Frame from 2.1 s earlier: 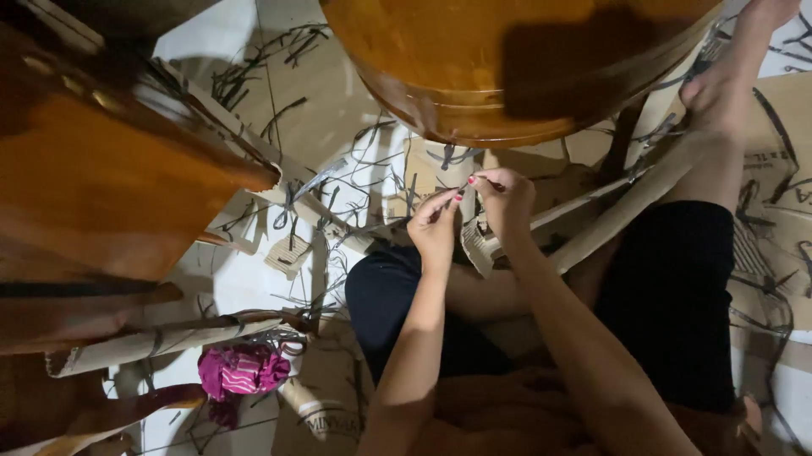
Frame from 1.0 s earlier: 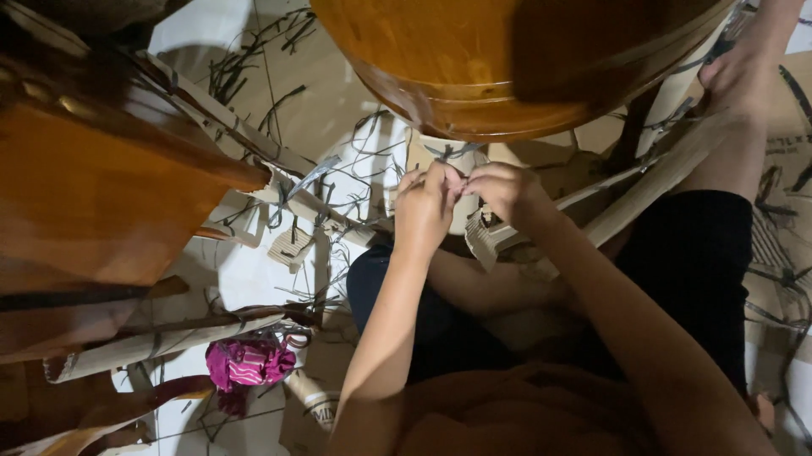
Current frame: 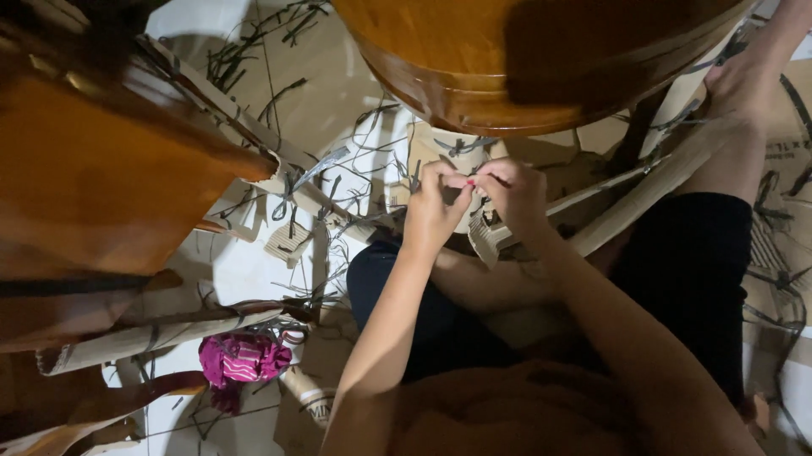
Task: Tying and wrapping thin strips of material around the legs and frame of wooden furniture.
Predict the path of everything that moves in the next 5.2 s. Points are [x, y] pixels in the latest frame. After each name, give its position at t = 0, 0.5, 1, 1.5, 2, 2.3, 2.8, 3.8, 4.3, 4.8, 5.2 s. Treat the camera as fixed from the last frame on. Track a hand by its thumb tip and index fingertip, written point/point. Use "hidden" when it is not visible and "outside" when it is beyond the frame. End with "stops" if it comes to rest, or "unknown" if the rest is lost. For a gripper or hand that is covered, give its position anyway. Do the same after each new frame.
left hand: [469, 190]/[449, 175] [465, 189]/[444, 197] [459, 186]/[439, 195] [465, 186]/[437, 177] [464, 192]/[452, 186] [464, 182]/[445, 175] [468, 184]/[457, 178] [462, 179]/[458, 177] [468, 181]/[468, 186] stops
right hand: [473, 178]/[477, 175] [479, 181]/[468, 181] [477, 176]/[472, 181] [475, 182]/[475, 177] [467, 195]/[469, 188] [475, 183]/[475, 168] [472, 177]/[478, 162] [484, 181]/[483, 179] [474, 191]/[467, 190] [473, 176]/[471, 173] [475, 189]/[467, 182]

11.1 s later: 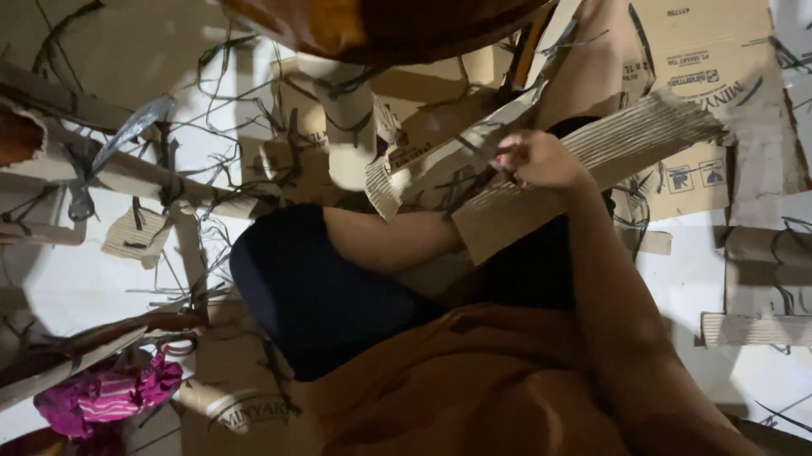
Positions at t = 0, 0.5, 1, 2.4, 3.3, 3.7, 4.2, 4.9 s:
narrow cardboard strip: [450, 158] [450, 158] [450, 158] [475, 149] stops
thin black tie string: [480, 152] [493, 133] [510, 82] [370, 183] [377, 187] [365, 186] [355, 186] [361, 182]
right hand: [500, 155]/[506, 155] [483, 131]/[493, 129] [522, 85]/[539, 89] [387, 180]/[393, 180] [385, 203]/[392, 199] [360, 191]/[375, 194] [361, 178]/[372, 182] [374, 186]/[373, 186]

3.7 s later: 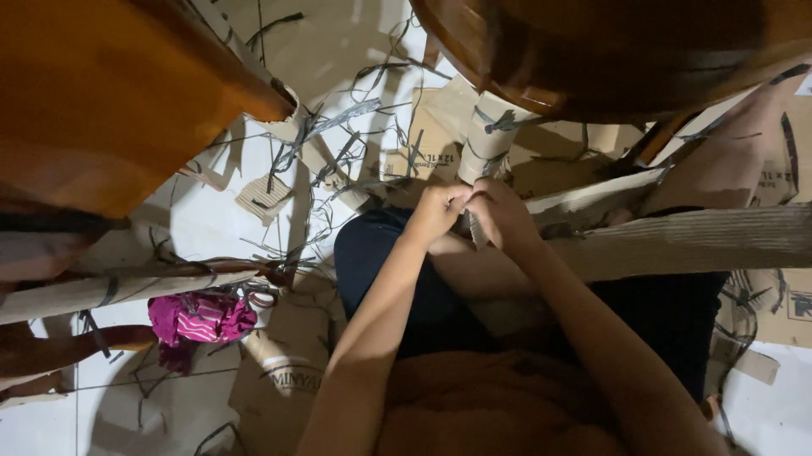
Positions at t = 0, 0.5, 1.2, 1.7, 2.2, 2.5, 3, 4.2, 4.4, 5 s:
thin black tie string: [467, 200] [460, 197] [462, 197] [465, 208] [473, 191] [485, 194] [487, 201] [478, 193] [477, 193] [476, 200]
left hand: [469, 198]/[474, 204] [468, 198]/[470, 190] [461, 191]/[458, 185] [466, 210]/[470, 203] [439, 201]/[448, 199] [473, 204]/[478, 205] [480, 198]/[486, 199] [470, 182]/[472, 176] [471, 182]/[471, 176] [480, 200]/[467, 183]
right hand: [463, 202]/[474, 210] [467, 191]/[475, 198] [471, 204]/[471, 203] [468, 205]/[469, 209] [501, 179]/[497, 182] [496, 188]/[498, 180] [489, 205]/[491, 199] [487, 198]/[484, 188] [488, 198]/[483, 190] [481, 192]/[483, 196]

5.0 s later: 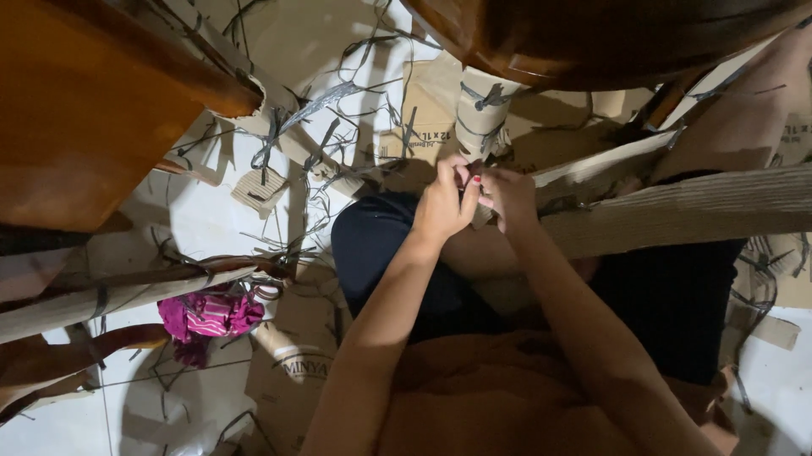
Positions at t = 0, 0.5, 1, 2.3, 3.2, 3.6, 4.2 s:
round wooden table: [594, 35] [594, 35] [594, 35] [594, 35] [594, 35] outside outside
narrow cardboard strip: [579, 170] [579, 170] [579, 170] [579, 170] [586, 179] [649, 176] [636, 189]
thin black tie string: [472, 180] [473, 173] [473, 172] [467, 171] [488, 180] hidden hidden
left hand: [474, 181]/[459, 164] [463, 168]/[460, 162] [470, 175]/[472, 169] [455, 170]/[450, 167] [462, 184]/[454, 159] [460, 173]/[451, 147] [490, 156]/[471, 128]
right hand: [477, 172]/[479, 176] [478, 166]/[476, 170] [476, 179]/[479, 170] [482, 177]/[479, 172] [529, 196]/[529, 185] [599, 170]/[604, 179] [645, 121]/[689, 102]

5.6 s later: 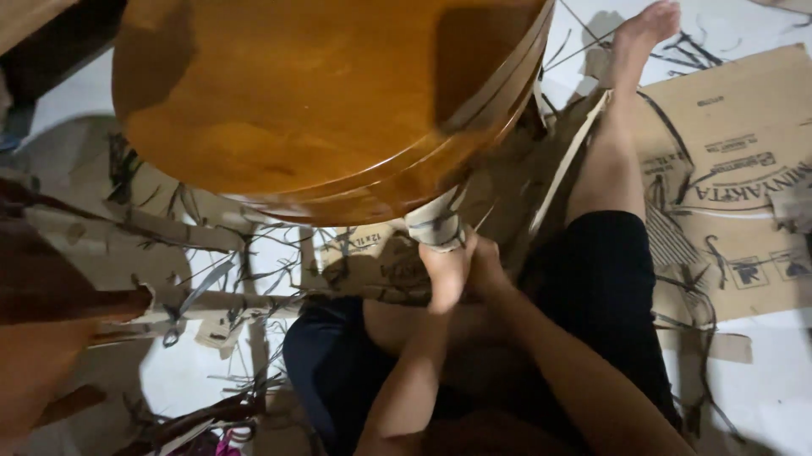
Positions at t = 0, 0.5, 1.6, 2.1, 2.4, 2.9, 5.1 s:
round wooden table: [332, 95] [425, 75] [459, 102] [404, 149] [403, 155] [396, 132] [407, 187]
left hand: [480, 233]/[458, 222] [527, 218]/[498, 208] [389, 245]/[373, 232] [389, 260]/[375, 256] [390, 257]/[375, 260] [390, 251]/[374, 251] [400, 251]/[379, 240]
right hand: [463, 247]/[459, 235] [506, 230]/[509, 227] [546, 223]/[556, 213] [526, 219]/[544, 202] [523, 236]/[548, 208] [567, 250]/[574, 235] [556, 302]/[553, 292]

